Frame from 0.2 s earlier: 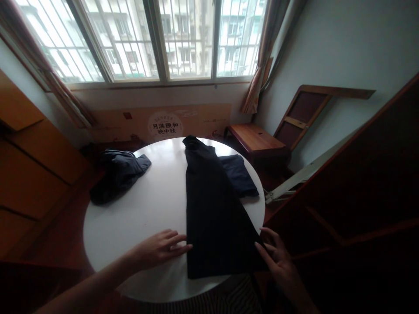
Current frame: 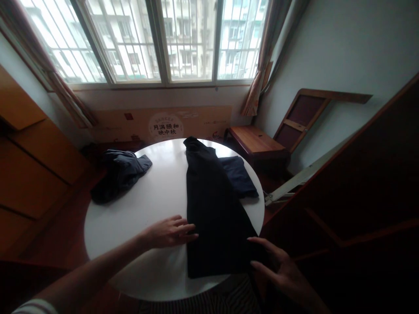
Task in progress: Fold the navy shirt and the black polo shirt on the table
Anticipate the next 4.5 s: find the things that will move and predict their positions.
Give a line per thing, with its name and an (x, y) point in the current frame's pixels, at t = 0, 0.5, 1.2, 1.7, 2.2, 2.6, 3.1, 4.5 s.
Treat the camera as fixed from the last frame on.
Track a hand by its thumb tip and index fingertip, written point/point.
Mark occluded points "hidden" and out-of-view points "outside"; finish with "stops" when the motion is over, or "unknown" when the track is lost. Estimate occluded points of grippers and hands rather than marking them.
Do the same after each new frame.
black polo shirt: (215, 214) (213, 212) (205, 175) (202, 174) (201, 173) (200, 173) (177, 182) (175, 181)
left hand: (186, 237)/(199, 238) (178, 256)/(189, 255) (180, 152)/(180, 156) (185, 153)/(182, 155) (194, 153)/(189, 153) (191, 154)/(185, 149) (170, 157)/(165, 154) (171, 186)/(177, 185)
right hand: (254, 261)/(248, 242) (270, 262)/(256, 257) (222, 147)/(224, 151) (211, 146)/(212, 146) (205, 199)/(198, 190) (210, 190)/(204, 185) (187, 201)/(180, 198) (178, 206)/(180, 204)

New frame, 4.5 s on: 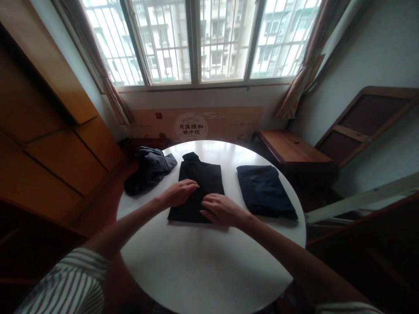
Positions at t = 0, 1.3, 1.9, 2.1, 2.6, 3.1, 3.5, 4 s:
black polo shirt: (199, 185) (200, 192) (199, 192) (199, 191) (198, 191) (197, 169) (211, 142) (203, 201)
left hand: (195, 190)/(201, 190) (200, 177)/(204, 171) (191, 168)/(181, 161) (195, 168)/(188, 165) (197, 167)/(191, 165) (198, 140)/(192, 127) (204, 158)/(206, 142) (196, 228)/(206, 228)
right hand: (202, 214)/(203, 211) (182, 258)/(172, 230) unknown

